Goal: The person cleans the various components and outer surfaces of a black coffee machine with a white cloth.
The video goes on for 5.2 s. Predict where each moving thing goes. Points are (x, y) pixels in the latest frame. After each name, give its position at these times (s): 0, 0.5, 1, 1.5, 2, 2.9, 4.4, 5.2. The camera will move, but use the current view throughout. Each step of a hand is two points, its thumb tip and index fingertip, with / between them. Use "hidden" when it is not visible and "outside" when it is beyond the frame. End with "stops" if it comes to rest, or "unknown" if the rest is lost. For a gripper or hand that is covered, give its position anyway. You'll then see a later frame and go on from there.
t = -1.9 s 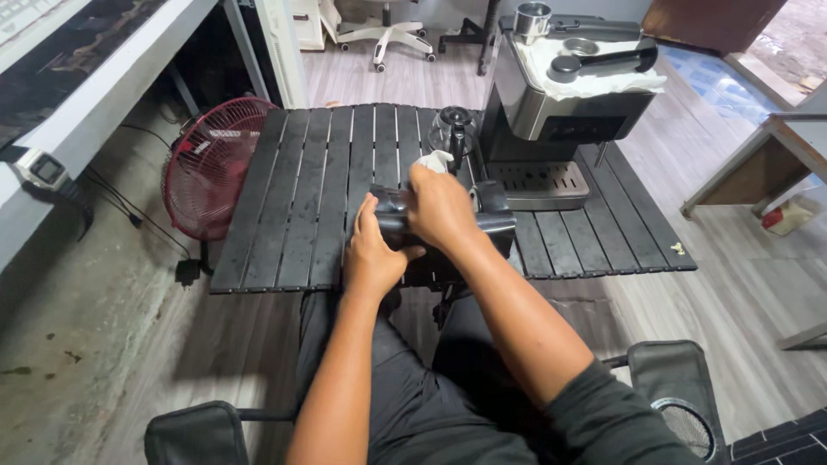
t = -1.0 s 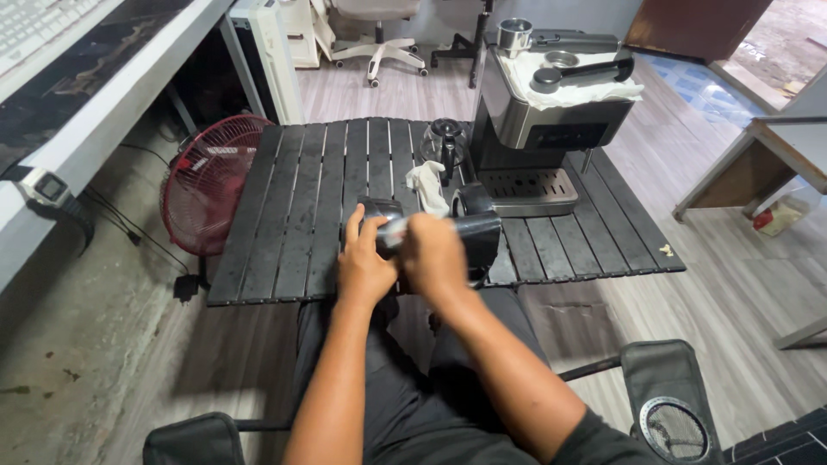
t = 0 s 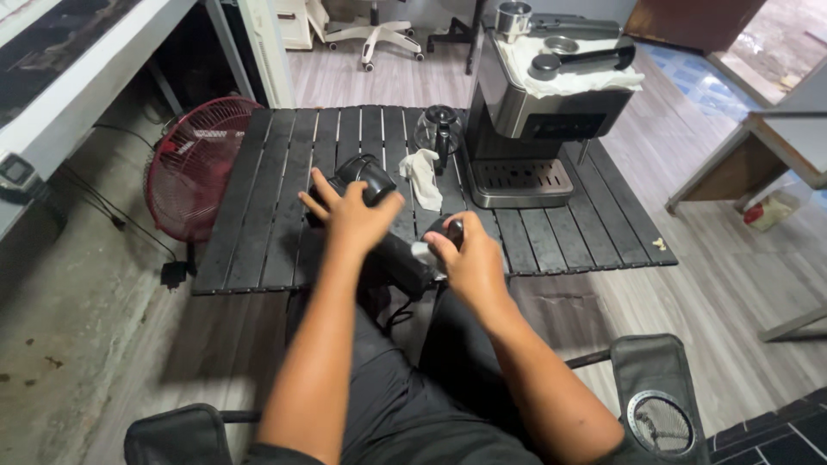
black-handled cleaning brush with white head: (437, 245) (421, 232) (407, 220) (412, 225) (447, 231) (419, 249) (402, 233) (438, 247)
left hand: (395, 203)/(366, 184) (384, 220)/(373, 179) (387, 213)/(380, 178) (382, 214)/(379, 181) (381, 216)/(378, 182) (383, 217)/(379, 184) (385, 218)/(389, 183) (386, 220)/(395, 188)
right hand: (428, 235)/(450, 226) (408, 216)/(423, 204) (401, 220)/(415, 205) (411, 227)/(423, 211) (446, 225)/(460, 212) (420, 224)/(422, 233) (399, 246)/(416, 235) (435, 254)/(439, 241)

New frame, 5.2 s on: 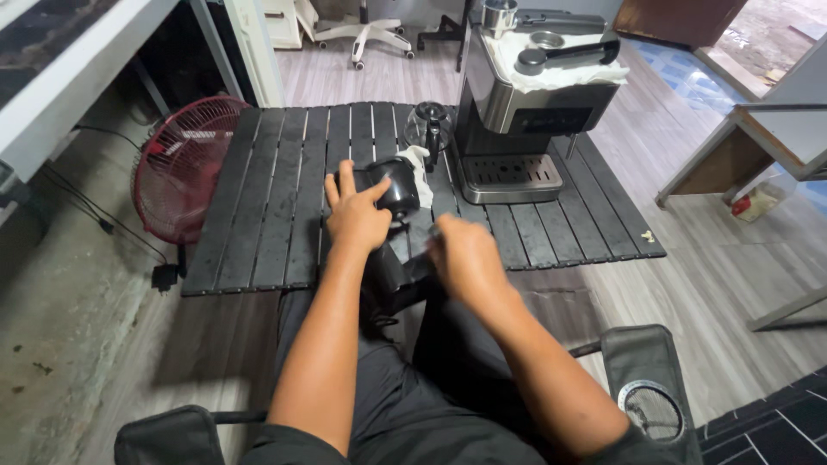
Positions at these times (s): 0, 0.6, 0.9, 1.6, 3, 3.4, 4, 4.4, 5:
small black drip coffee maker: (390, 232) (364, 226) (359, 219) (360, 216) (355, 216) (354, 215) (355, 216) (361, 217) (353, 206)
black-handled cleaning brush with white head: (433, 240) (434, 221) (416, 205) (407, 194) (399, 215) (410, 198) (410, 193) (436, 190) (379, 215)
left hand: (381, 214)/(390, 183) (343, 194)/(342, 169) (342, 190)/(336, 164) (341, 189)/(337, 164) (340, 188)/(334, 163) (336, 188)/(334, 164) (335, 186)/(334, 164) (327, 197)/(324, 174) (395, 270)/(369, 217)
right hand: (430, 247)/(434, 235) (431, 220)/(437, 215) (418, 201)/(417, 191) (396, 193)/(406, 182) (401, 211)/(407, 204) (407, 204)/(412, 197) (397, 196)/(411, 188) (422, 191)/(429, 188) (383, 218)/(380, 204)

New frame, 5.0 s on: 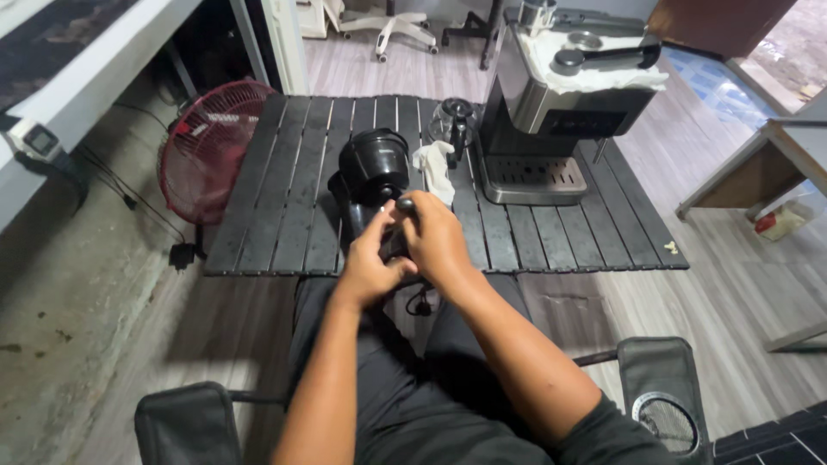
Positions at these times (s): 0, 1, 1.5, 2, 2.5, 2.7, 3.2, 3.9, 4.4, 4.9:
small black drip coffee maker: (377, 200) (373, 200) (401, 183) (408, 191) (406, 190) (403, 191) (398, 195) (393, 191) (395, 198) (400, 195)
black-handled cleaning brush with white head: (403, 211) (392, 220) (408, 208) (421, 198) (414, 210) (408, 209) (409, 218) (368, 208) (432, 219) (448, 213)
left hand: (415, 266)/(392, 213) (412, 251)/(388, 228) (409, 229)/(386, 190) (412, 225)/(407, 181) (417, 235)/(392, 182) (411, 242)/(398, 191) (411, 233)/(397, 196) (398, 245)/(356, 192) (412, 252)/(407, 202) (423, 248)/(424, 208)
right hand: (407, 214)/(405, 201) (394, 217)/(408, 210) (411, 213)/(406, 207) (416, 203)/(412, 197) (416, 211)/(419, 204) (405, 219)/(406, 209) (402, 217)/(406, 207) (360, 226)/(366, 212) (415, 222)/(412, 213) (439, 216)/(446, 213)

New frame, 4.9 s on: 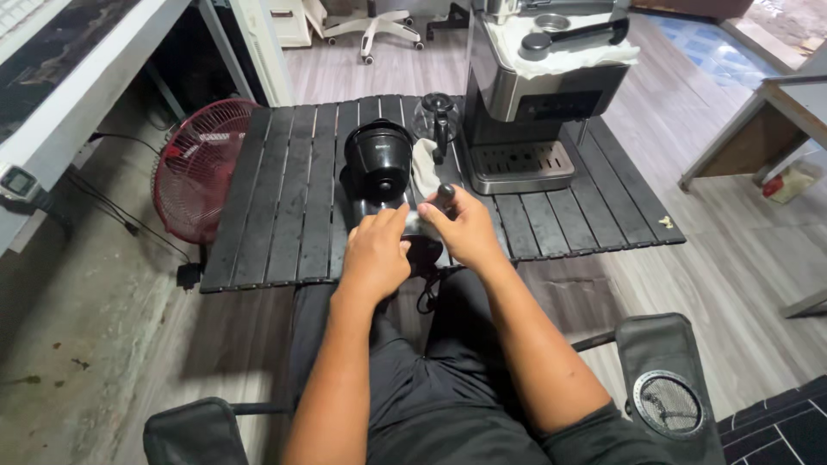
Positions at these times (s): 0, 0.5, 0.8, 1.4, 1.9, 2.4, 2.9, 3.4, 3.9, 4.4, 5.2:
black-handled cleaning brush with white head: (432, 208) (450, 241) (439, 222) (449, 251) (448, 243) (446, 236) (444, 245) (450, 240) (447, 242) (441, 241) (401, 208)
left hand: (408, 245)/(406, 205) (409, 245)/(413, 215) (421, 251)/(408, 216) (420, 244)/(406, 216) (419, 244)/(403, 217) (420, 244)/(404, 218) (420, 241)/(404, 215) (419, 244)/(402, 216) (418, 250)/(402, 217) (417, 253)/(397, 215) (409, 247)/(377, 188)
right hand: (422, 212)/(429, 209) (437, 231)/(442, 232) (443, 219)/(447, 210) (434, 235)/(450, 231) (440, 233)/(452, 233) (431, 230)/(439, 230) (434, 234)/(441, 238) (435, 228)/(446, 231) (431, 237)/(441, 237) (426, 235)/(441, 235) (387, 209)/(402, 200)

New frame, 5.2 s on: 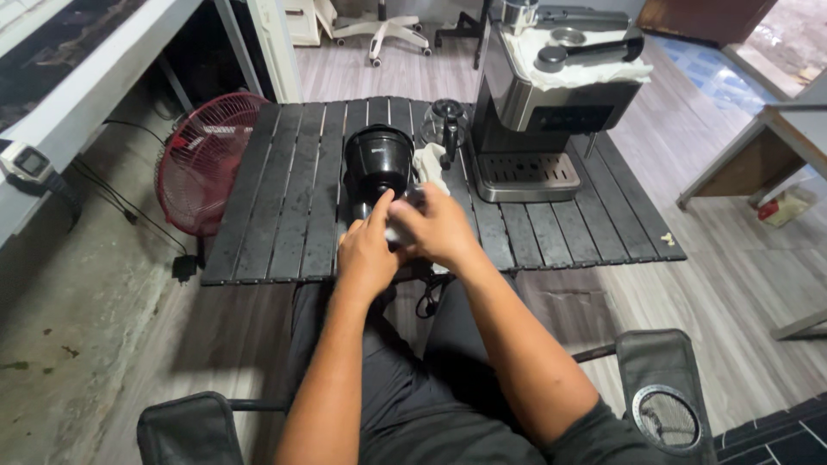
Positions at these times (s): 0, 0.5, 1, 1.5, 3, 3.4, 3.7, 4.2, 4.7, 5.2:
black-handled cleaning brush with white head: (410, 209) (410, 197) (426, 200) (403, 199) (450, 248) (452, 241) (430, 222) (404, 231) (379, 231) (383, 224)
left hand: (416, 248)/(388, 188) (425, 250)/(381, 187) (426, 248)/(387, 189) (410, 247)/(386, 189) (426, 251)/(408, 221) (425, 253)/(405, 220) (423, 253)/(400, 212) (426, 254)/(401, 202) (403, 235)/(369, 207) (404, 237)/(376, 211)
right hand: (397, 210)/(411, 201) (402, 202)/(416, 189) (421, 194)/(422, 197) (394, 211)/(404, 199) (435, 234)/(448, 239) (435, 233)/(441, 236) (431, 217)/(438, 215) (407, 237)/(406, 218) (397, 270)/(409, 210) (390, 264)/(392, 224)

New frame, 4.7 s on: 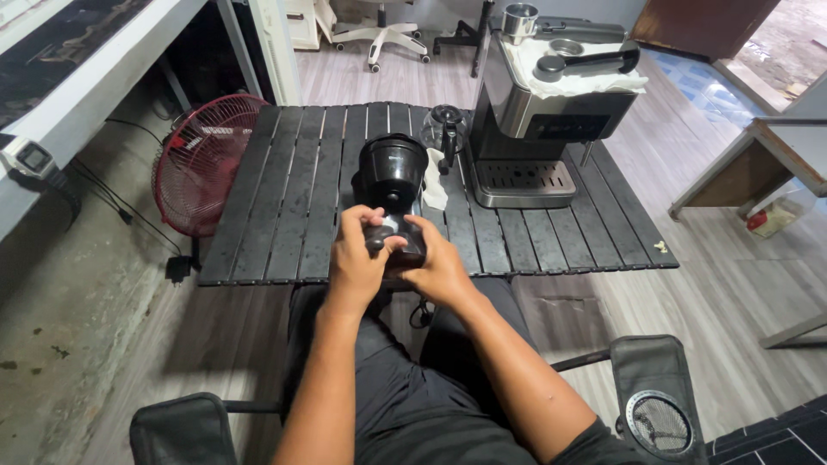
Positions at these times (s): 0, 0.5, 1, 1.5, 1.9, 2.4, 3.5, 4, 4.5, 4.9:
small black drip coffee maker: (392, 207) (392, 206) (396, 202) (407, 206) (421, 203) (409, 214) (410, 202) (393, 200) (389, 195) (390, 194)
black-handled cleaning brush with white head: (380, 234) (385, 227) (394, 215) (365, 230) (391, 216) (413, 220) (418, 222) (390, 196) (375, 181) (406, 203)
left hand: (404, 238)/(370, 210) (405, 240)/(377, 214) (412, 227)/(387, 219) (384, 229)/(362, 224) (416, 223)/(391, 217) (430, 232)/(405, 223) (445, 260)/(408, 217) (424, 249)/(358, 205) (423, 245)/(350, 205) (426, 244)/(388, 207)
right hand: (397, 273)/(410, 213) (390, 267)/(392, 227) (382, 273)/(389, 237) (421, 269)/(430, 239) (438, 268)/(451, 222) (439, 285)/(446, 250) (411, 227)/(411, 207) (388, 191)/(395, 181) (376, 176)/(379, 169) (398, 203)/(412, 186)

